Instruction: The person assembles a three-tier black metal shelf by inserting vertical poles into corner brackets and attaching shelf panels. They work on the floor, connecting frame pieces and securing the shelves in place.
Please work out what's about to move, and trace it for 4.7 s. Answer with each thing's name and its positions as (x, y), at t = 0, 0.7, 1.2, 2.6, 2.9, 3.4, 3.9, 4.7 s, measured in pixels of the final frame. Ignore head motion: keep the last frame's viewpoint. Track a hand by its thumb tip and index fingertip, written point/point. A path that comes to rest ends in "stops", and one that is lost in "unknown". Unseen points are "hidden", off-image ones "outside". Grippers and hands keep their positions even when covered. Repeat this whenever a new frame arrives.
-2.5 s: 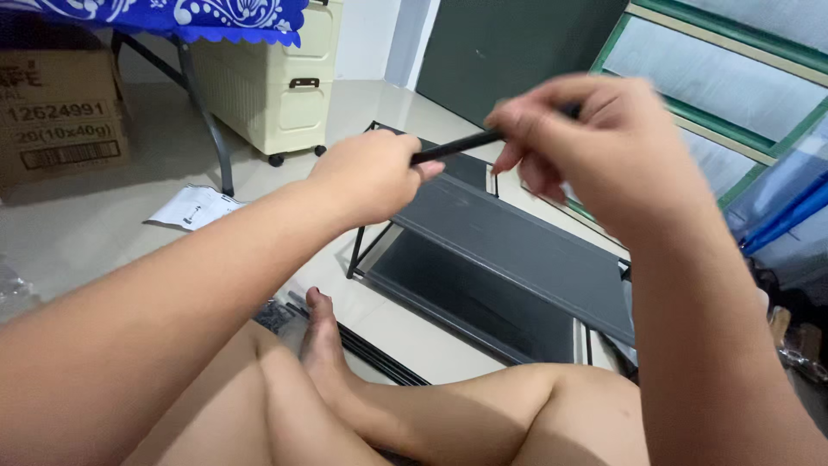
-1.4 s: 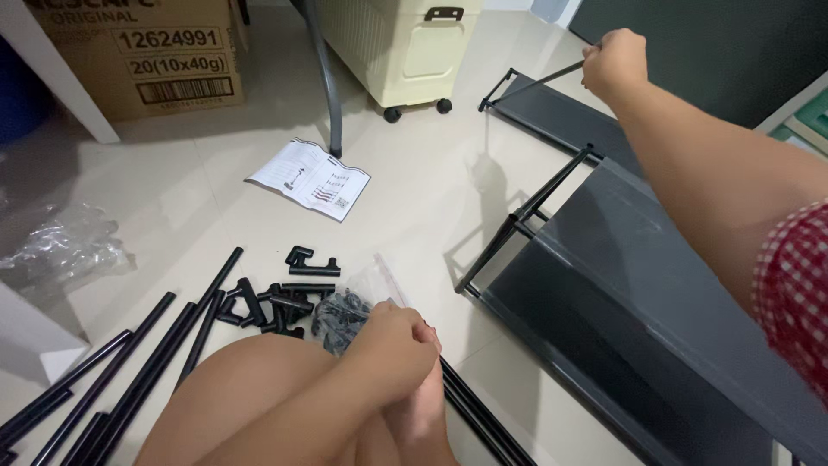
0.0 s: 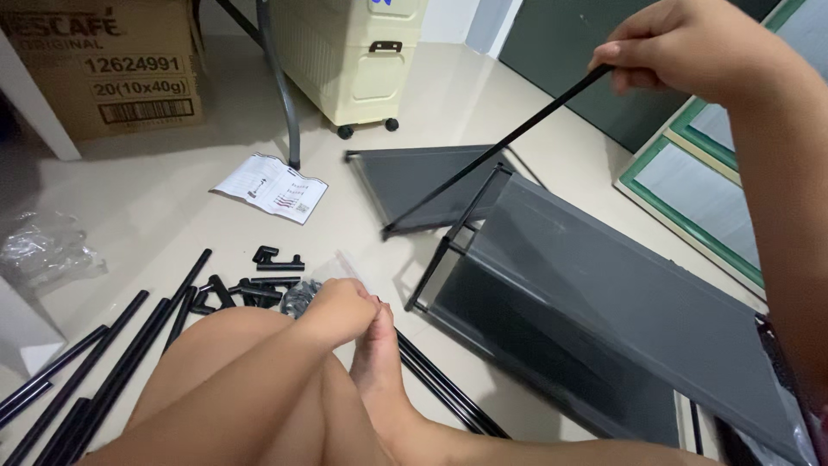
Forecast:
long thin black rod: (507, 140) (539, 279) (556, 388) hidden hidden hidden hidden hidden
single dark fabric shelf panel: (427, 184) (383, 196) (370, 199) stops
short black pole: hidden hidden hidden hidden hidden outside outside (497, 179)
short black pole: hidden hidden hidden hidden hidden outside (346, 413) (420, 244)
left hand: (375, 300)/(367, 307) (310, 232)/(316, 234) (52, 422)/(30, 427) outside outside outside (397, 328)/(400, 355) (455, 252)/(449, 251)
right hand: (521, 100)/(523, 95) (362, 335)/(346, 300) (347, 368)/(287, 341) (323, 401)/(176, 452) (329, 390)/(165, 455) (338, 459)/(323, 461) (454, 454)/(444, 449) (471, 200)/(479, 197)

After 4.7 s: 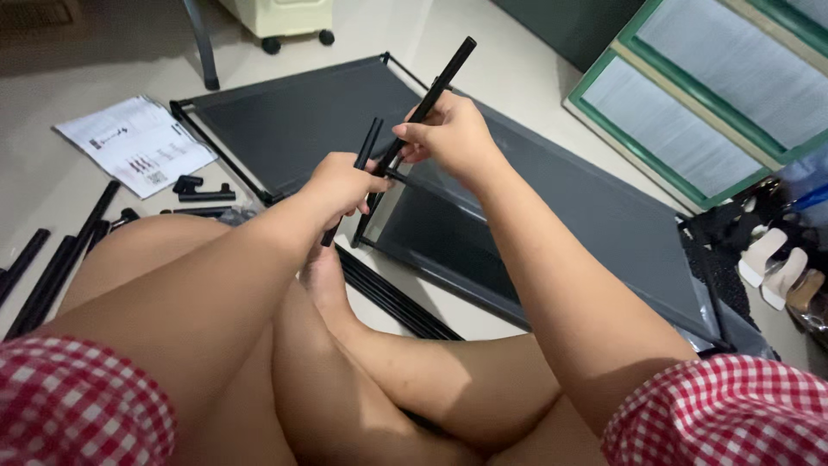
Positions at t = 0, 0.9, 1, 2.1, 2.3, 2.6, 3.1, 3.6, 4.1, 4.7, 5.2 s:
short black pole: (427, 104) (408, 103) (406, 103) (408, 115) (401, 121) (401, 115) (389, 120) (392, 122) (402, 120) (397, 123) (399, 127)
short black pole: (352, 181) (361, 169) (361, 169) (353, 178) (353, 185) (354, 189) (352, 187) (355, 191) (351, 192) (353, 197) (350, 200)
left hand: (390, 188)/(384, 187) (389, 189)/(384, 190) (389, 189)/(385, 189) (394, 180)/(385, 174) (391, 188)/(380, 166) (395, 191)/(383, 185) (394, 189)/(379, 185) stops
right hand: (400, 128)/(409, 125) (385, 138)/(396, 134) (383, 138)/(393, 134) (422, 138)/(417, 126) (413, 141)/(415, 133) (412, 132)/(417, 129) (407, 122)/(406, 123) (403, 131)/(410, 127) (410, 152)/(413, 153) (395, 148)/(398, 147) (407, 146)/(411, 146)

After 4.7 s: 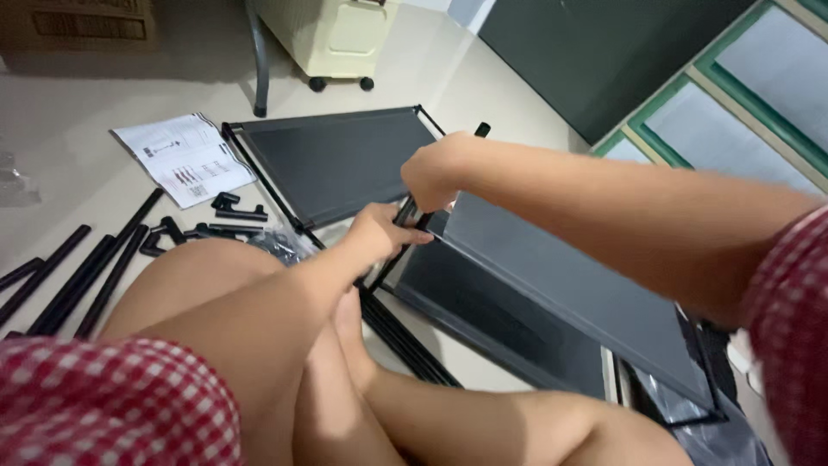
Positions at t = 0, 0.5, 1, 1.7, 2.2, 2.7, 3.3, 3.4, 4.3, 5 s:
two-tier black shelf frame: (556, 298) (556, 298) (556, 298) (556, 298) (555, 292) (560, 296) (570, 301) (567, 298) (563, 319) (582, 325)
short black pole: (448, 179) (450, 183) (454, 182) (476, 185) (476, 185) (476, 185) (467, 182) (460, 186) (466, 190) (479, 186)
short black pole: (389, 236) (387, 238) (392, 241) (386, 225) (391, 240) (392, 245) (393, 243) (392, 246) (400, 241) (412, 243)
left hand: (428, 237)/(412, 231) (425, 240)/(413, 233) (429, 243)/(416, 236) (424, 211)/(423, 213) (430, 244)/(431, 228) (431, 249)/(428, 237) (430, 248)/(421, 238) (431, 250)/(421, 238) (436, 246)/(424, 238) (446, 249)/(432, 245)
right hand: (443, 201)/(443, 199) (455, 201)/(457, 201) (453, 196)/(449, 196) (680, 233)/(670, 251) (697, 417)/(727, 404) (710, 401)/(728, 392) (493, 192)/(482, 173) (486, 197)/(487, 187) (483, 202)/(486, 198) (440, 205)/(436, 180)

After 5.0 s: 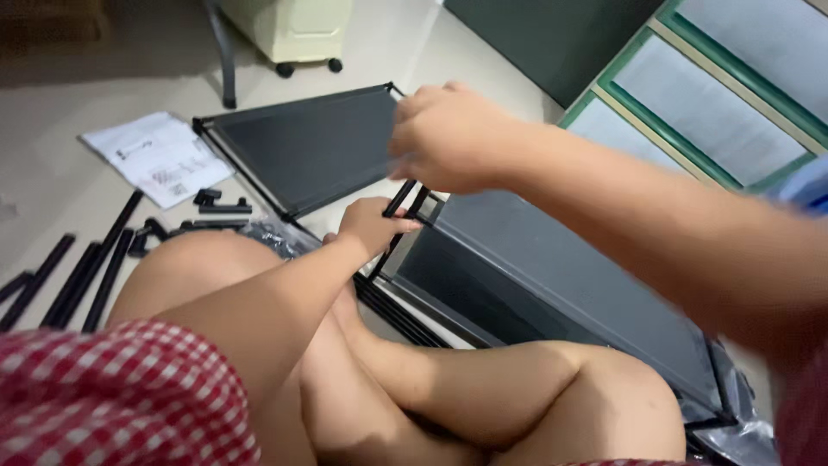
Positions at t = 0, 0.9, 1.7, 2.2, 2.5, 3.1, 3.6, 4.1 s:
two-tier black shelf frame: (550, 285) (543, 267) (551, 273) (545, 260) (548, 265) (544, 267) (536, 247) (556, 235)
short black pole: (437, 162) (427, 157) (435, 163) (436, 164) (434, 160) (535, 89) stops
short black pole: (382, 225) (369, 226) (380, 217) (378, 215) (378, 215) (385, 223) (361, 227) (365, 229)
left hand: (415, 228)/(402, 225) (409, 221)/(400, 206) (416, 221)/(411, 212) (417, 219)/(413, 212) (416, 216)/(409, 211) (420, 209)/(416, 192) (392, 210)/(375, 214) (383, 225)/(387, 215)
right hand: (395, 181)/(389, 157) (662, 393)/(678, 377) (438, 110)/(430, 126) (438, 111)/(444, 142) (440, 139)/(442, 146) (672, 380)/(691, 391) (647, 347)/(663, 374) (615, 304)/(641, 336)

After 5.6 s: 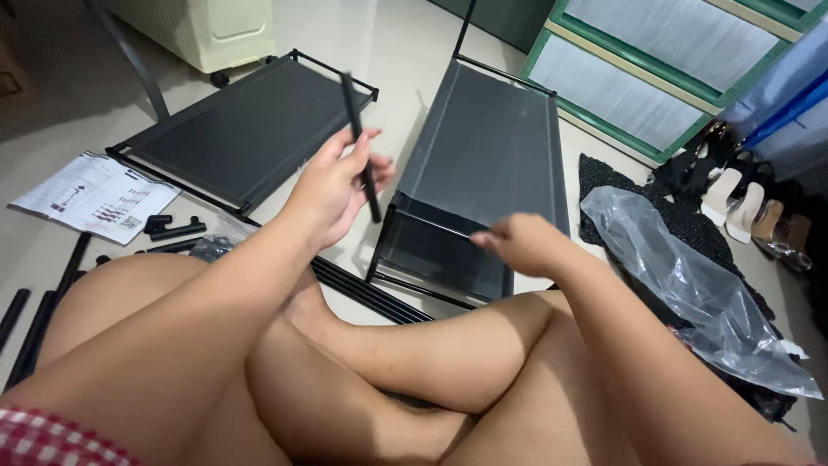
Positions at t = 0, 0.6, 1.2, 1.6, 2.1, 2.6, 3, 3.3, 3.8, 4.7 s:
two-tier black shelf frame: (479, 181) (473, 198) (463, 189) (462, 195) (456, 192) stops
short black pole: (362, 148) (435, 138) (437, 155) (415, 154) (416, 170) (409, 174) (439, 164) (439, 183) (429, 177) (427, 178)
left hand: (364, 145)/(376, 135) (399, 220)/(399, 188) (398, 215)/(399, 198) (400, 219)/(396, 205) (402, 225)/(398, 216) (403, 226)/(396, 218) (405, 225)/(400, 219) stops
right hand: (472, 238)/(489, 241) (435, 98)/(442, 112) (445, 127)/(450, 131) (438, 145)/(432, 139) (427, 173)/(422, 174) (427, 168)/(429, 172) (437, 165)/(440, 168) (435, 184)/(444, 190) (429, 184)/(437, 185) (433, 180)/(441, 181)

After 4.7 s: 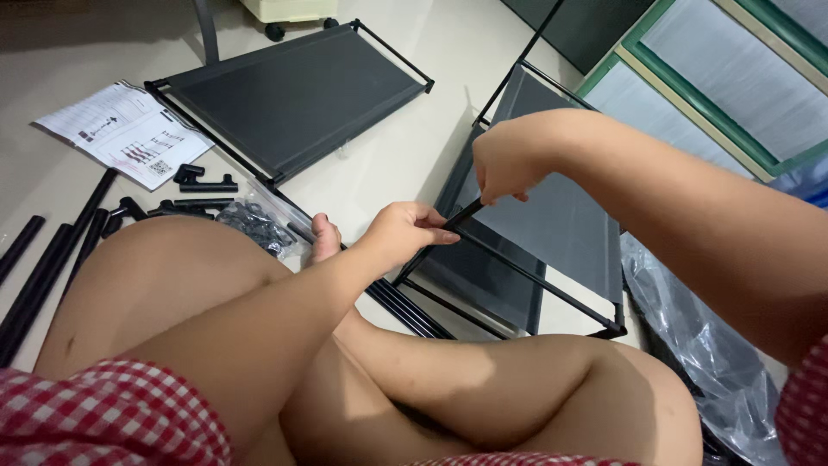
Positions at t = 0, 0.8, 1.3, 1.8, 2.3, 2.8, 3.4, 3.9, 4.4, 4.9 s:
short black pole: (490, 195) (522, 183) (533, 187) (522, 182) (503, 175) (507, 181) (499, 188) (503, 179) (510, 187) (508, 182)
left hand: (452, 240)/(448, 231) (463, 231)/(454, 205) (456, 236)/(456, 212) (457, 236)/(457, 214) (451, 235)/(442, 218) (460, 239)/(458, 224) (461, 239)/(455, 223) (461, 237)/(453, 217) (460, 246)/(455, 235) (461, 246)/(455, 239)
right hand: (498, 200)/(503, 202) (512, 188)/(509, 193) (543, 170)/(544, 169) (516, 173)/(526, 169) (491, 177)/(496, 164) (490, 181)/(506, 179) (514, 209)/(521, 189) (508, 204)/(526, 189) (503, 213)/(518, 207) (498, 224)/(511, 217)

